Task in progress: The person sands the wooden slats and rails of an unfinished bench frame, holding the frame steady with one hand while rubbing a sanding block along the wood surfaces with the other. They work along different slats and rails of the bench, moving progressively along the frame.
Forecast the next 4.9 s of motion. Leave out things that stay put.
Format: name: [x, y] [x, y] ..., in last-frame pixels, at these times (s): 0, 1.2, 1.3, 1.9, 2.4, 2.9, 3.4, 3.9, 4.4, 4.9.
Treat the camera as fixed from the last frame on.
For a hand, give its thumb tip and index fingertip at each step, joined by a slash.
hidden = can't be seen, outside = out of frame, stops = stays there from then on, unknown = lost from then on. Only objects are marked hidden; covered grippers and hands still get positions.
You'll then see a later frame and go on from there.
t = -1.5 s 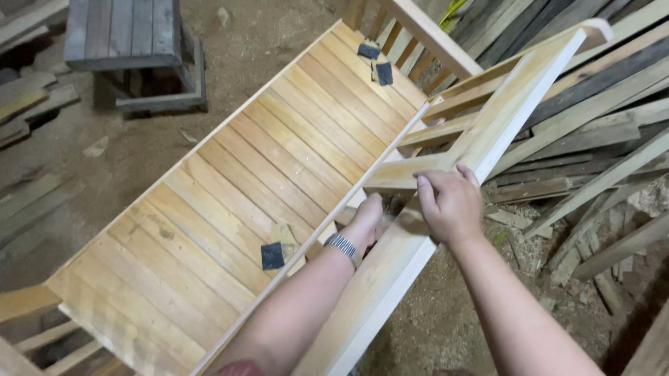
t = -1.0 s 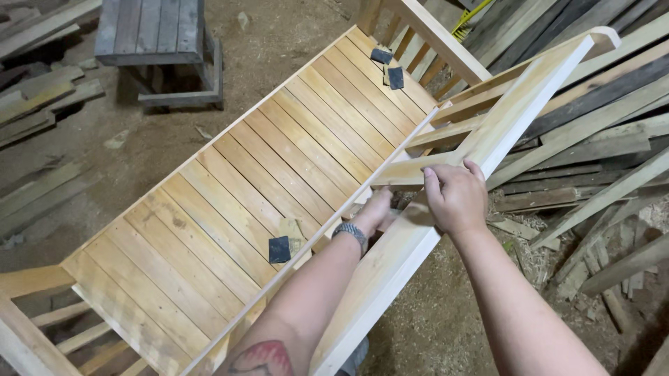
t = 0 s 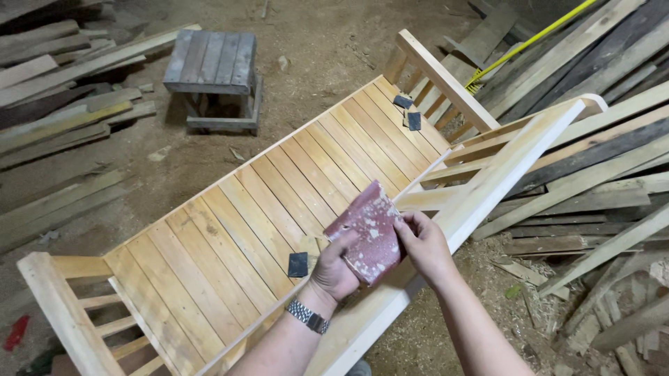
worn maroon sandpaper: [369, 233] [381, 266] [377, 274] [379, 268] [381, 265] [375, 270] [367, 280] [368, 277] [366, 271] [362, 279]
left hand: [351, 231]/[371, 211] [381, 279]/[376, 300] [379, 280]/[382, 289] [376, 288]/[380, 300] [381, 284]/[376, 304] [376, 284]/[374, 300] [369, 293]/[371, 306] [368, 290]/[374, 302] [374, 285]/[378, 292] [368, 293]/[365, 309]
right hand: [397, 222]/[393, 222] [416, 232]/[425, 232] [415, 232]/[424, 233] [414, 229]/[423, 233] [414, 227]/[424, 232] [412, 228]/[422, 236] [411, 228]/[419, 232] stops

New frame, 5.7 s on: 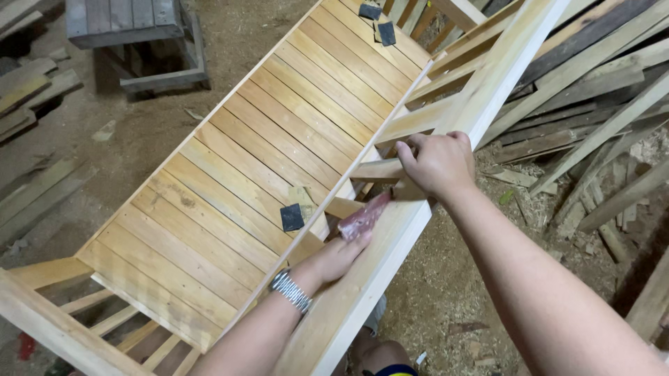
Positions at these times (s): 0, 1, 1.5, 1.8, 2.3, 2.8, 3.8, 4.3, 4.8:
worn maroon sandpaper: [363, 217] [373, 233] [389, 230] [406, 180] [411, 212] [396, 186] [386, 186] [353, 195] [349, 197]
left hand: [370, 231]/[379, 221] [382, 249]/[381, 247] [400, 254]/[406, 214] [420, 195]/[416, 199] [420, 225]/[433, 196] [410, 198]/[407, 206] [401, 193]/[403, 200] [363, 202]/[364, 210] [362, 202]/[361, 209]
right hand: [400, 145]/[408, 145] [401, 143]/[411, 149] [427, 127]/[418, 119] [438, 126]/[434, 104] [442, 122]/[439, 102] [436, 122]/[433, 103] [431, 122]/[428, 106] stops

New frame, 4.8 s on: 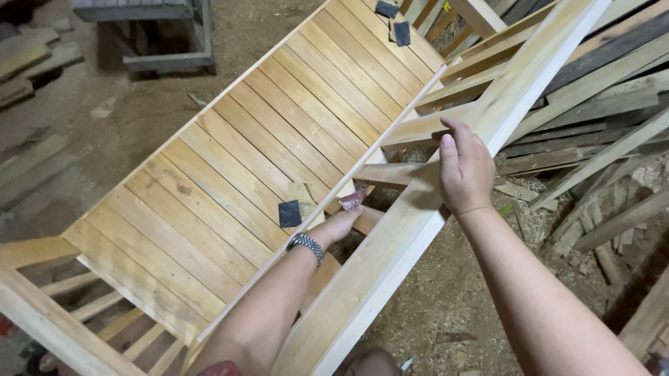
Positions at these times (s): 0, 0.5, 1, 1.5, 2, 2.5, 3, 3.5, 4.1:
worn maroon sandpaper: [351, 201] [372, 197] [377, 202] [376, 204] [380, 201] [378, 195] [372, 195] [349, 200] [349, 205]
left hand: [364, 207]/[362, 213] [381, 198]/[384, 195] [380, 199]/[388, 191] [378, 206]/[386, 197] [383, 203]/[387, 207] [388, 196]/[394, 203] [383, 202]/[392, 199] [356, 203]/[363, 197] [356, 212]/[353, 213]
right hand: [446, 135]/[444, 118] [445, 137]/[441, 121] [447, 137]/[444, 119] [447, 139]/[443, 122] [449, 136]/[446, 120] [449, 136]/[445, 120] [449, 138]/[445, 122] [450, 137]/[444, 121] [441, 138]/[435, 131]

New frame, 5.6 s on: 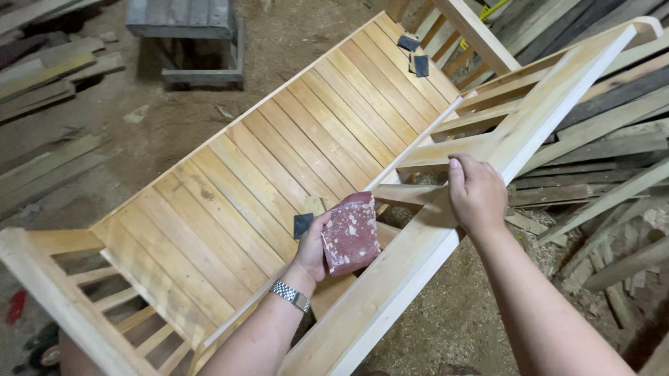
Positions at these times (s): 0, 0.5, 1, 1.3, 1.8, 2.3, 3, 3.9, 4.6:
worn maroon sandpaper: [350, 234] [335, 236] [349, 244] [348, 226] [382, 234] [382, 220] [369, 221] [378, 229] [369, 227]
left hand: [329, 211]/[354, 212] [296, 227]/[318, 217] [309, 252]/[337, 232] [335, 223]/[343, 219] [371, 254]/[391, 220] [387, 234]/[387, 225] [380, 233]/[375, 246] [379, 232]/[372, 244] [373, 240]/[364, 257]
right hand: [454, 162]/[453, 158] [412, 189]/[413, 177] [379, 219]/[371, 210] [391, 202]/[387, 181] [437, 173]/[450, 169] [441, 166]/[455, 170] [439, 165]/[453, 169] stops

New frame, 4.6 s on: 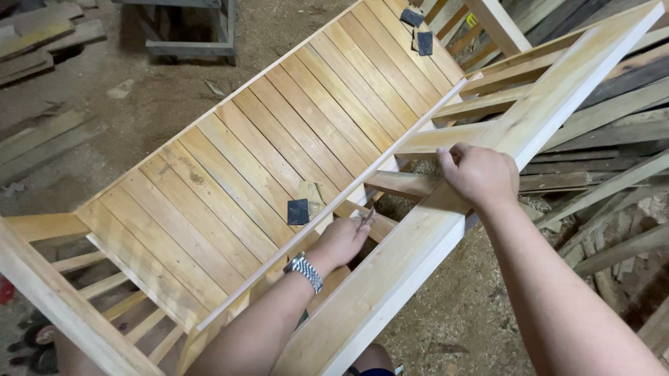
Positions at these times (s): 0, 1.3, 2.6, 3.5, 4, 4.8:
worn maroon sandpaper: [365, 217] [384, 215] [369, 206] [363, 222] [375, 222] [373, 222]
left hand: [369, 231]/[359, 247] [391, 234]/[397, 209] [368, 225]/[368, 218] [372, 210]/[376, 197] [388, 211]/[388, 209] [364, 228]/[388, 211]

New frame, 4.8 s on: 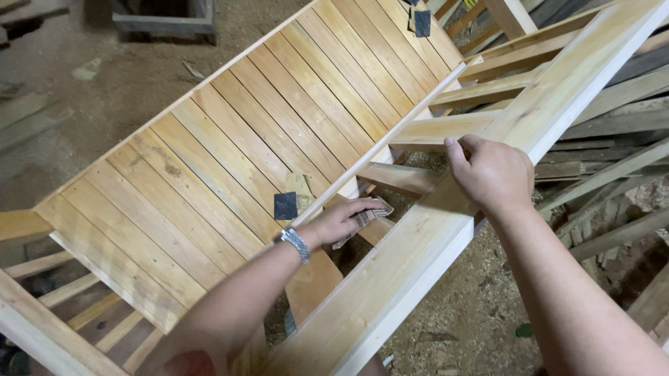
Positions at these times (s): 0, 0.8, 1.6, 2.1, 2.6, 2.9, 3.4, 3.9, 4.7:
worn maroon sandpaper: [366, 217] [363, 218] [377, 221] [385, 222] [362, 212] [367, 205] [377, 208] [371, 206] [358, 208]
left hand: [357, 224]/[382, 205] [346, 237]/[370, 210] [355, 231]/[385, 217] [371, 220]/[380, 216] [358, 219]/[368, 212] [361, 214]/[371, 209] [364, 205]/[372, 204] [363, 209]/[370, 206] [362, 198]/[352, 211]

